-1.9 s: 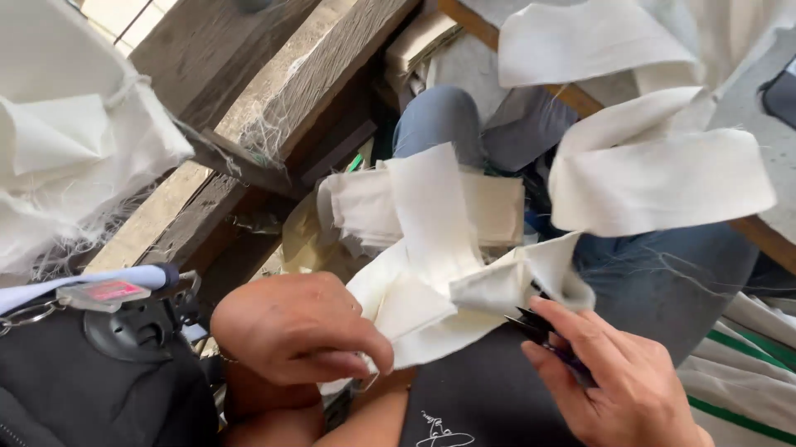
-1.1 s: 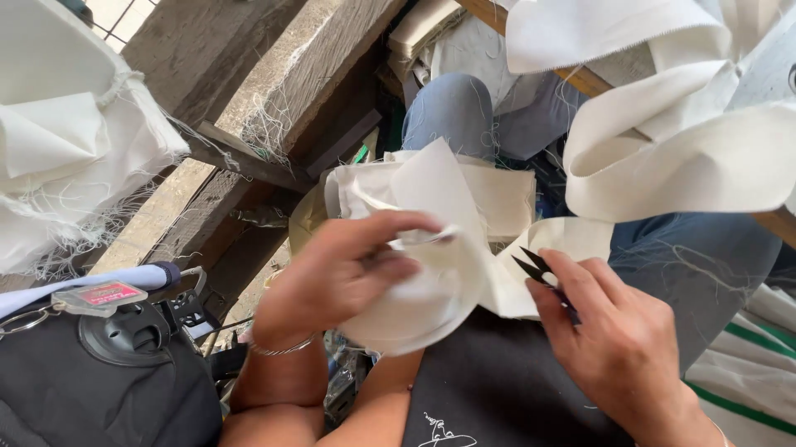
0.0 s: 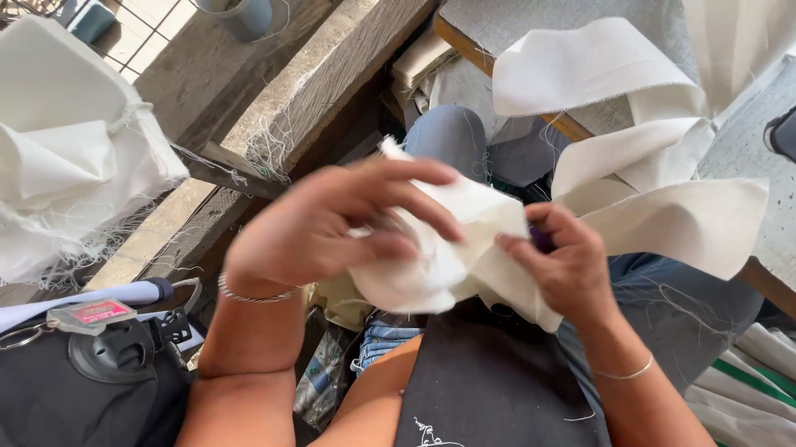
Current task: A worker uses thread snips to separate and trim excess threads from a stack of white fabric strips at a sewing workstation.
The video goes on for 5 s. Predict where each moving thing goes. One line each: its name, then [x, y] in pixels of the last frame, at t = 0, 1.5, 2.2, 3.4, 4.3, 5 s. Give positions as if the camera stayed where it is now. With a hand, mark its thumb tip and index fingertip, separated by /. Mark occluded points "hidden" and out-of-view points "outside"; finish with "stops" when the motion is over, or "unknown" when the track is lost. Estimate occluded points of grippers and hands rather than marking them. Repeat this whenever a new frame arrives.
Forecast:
dark thread snips: [540, 236] [558, 319] [621, 269] [600, 299] [570, 271] [626, 298]
white fabric strip: [454, 242] [415, 213] stops
white fabric strip: [672, 221] [621, 262] [573, 238] [563, 260] [541, 263] [535, 237]
left hand: [416, 247]/[445, 236] [598, 260]/[606, 215] [519, 248]/[533, 222] [543, 280]/[539, 274] [512, 291]/[516, 280] [499, 240]/[510, 248]
right hand: [500, 241]/[514, 228] [545, 329]/[557, 317] [597, 265]/[620, 261] [571, 299]/[581, 284] [569, 275]/[573, 258] [607, 298]/[635, 284]

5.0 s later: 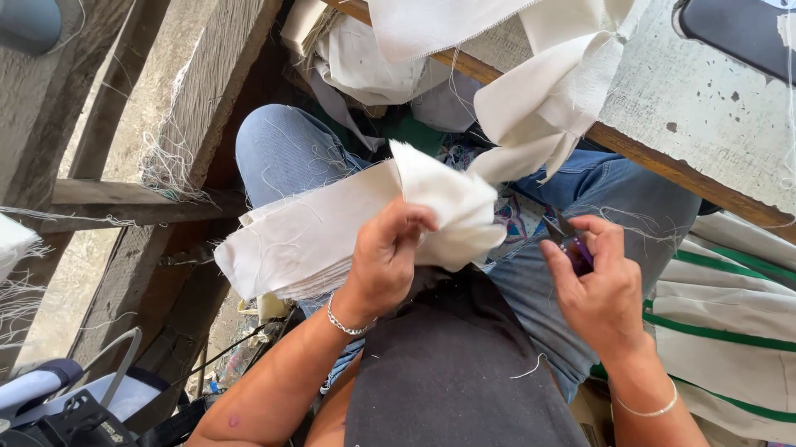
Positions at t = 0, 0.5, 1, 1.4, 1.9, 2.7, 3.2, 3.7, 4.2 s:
dark thread snips: [568, 242] [486, 242] [470, 236] [532, 234] [453, 196] [466, 138] [477, 230] [558, 270] [557, 246]
white fabric strip: [448, 211] [446, 181] [458, 181] [452, 173] [401, 158] [270, 233] [316, 221] stops
white fabric strip: [535, 99] [535, 99] [535, 99] [535, 99] [535, 99] [535, 99] [535, 99] [554, 103] [441, 311]
white fabric strip: [454, 19] [454, 19] [454, 19] [454, 19] [454, 19] [454, 19] [454, 19] [454, 19] [504, 154]
left hand: [420, 218]/[433, 225] [440, 229]/[460, 181] [448, 242]/[468, 168] [439, 219]/[448, 169] [368, 107]/[368, 81] [13, 238]/outside [379, 183]/[379, 171] [574, 170]/[549, 164] [412, 397]/[416, 395]
right hand: [549, 247]/[574, 225] [469, 252]/[469, 222] [458, 241]/[454, 233] [550, 204]/[534, 208] [443, 205]/[448, 158] [451, 152]/[450, 142] [466, 232]/[472, 231] [538, 268]/[545, 274] [539, 246]/[558, 230]

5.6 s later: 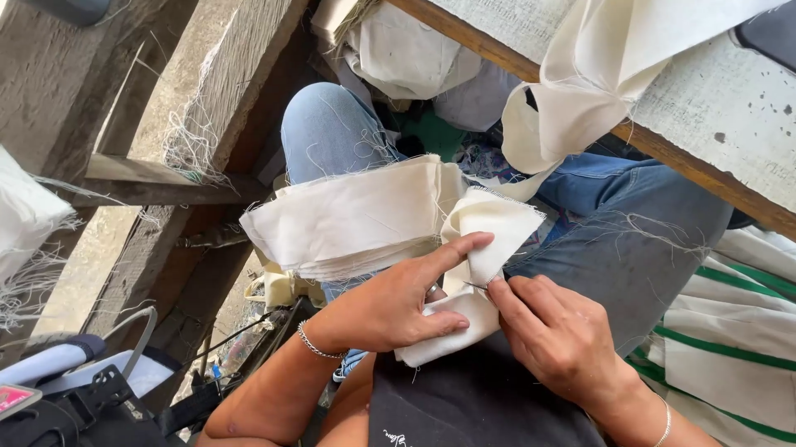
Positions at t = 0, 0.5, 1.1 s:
white fabric strip: [473, 267] [477, 268] [490, 273]
left hand: [464, 325]/[491, 235] [465, 325]/[494, 227] [444, 332]/[499, 255]
right hand: [507, 298]/[494, 281] [513, 292]/[495, 277] [548, 220]/[599, 183]

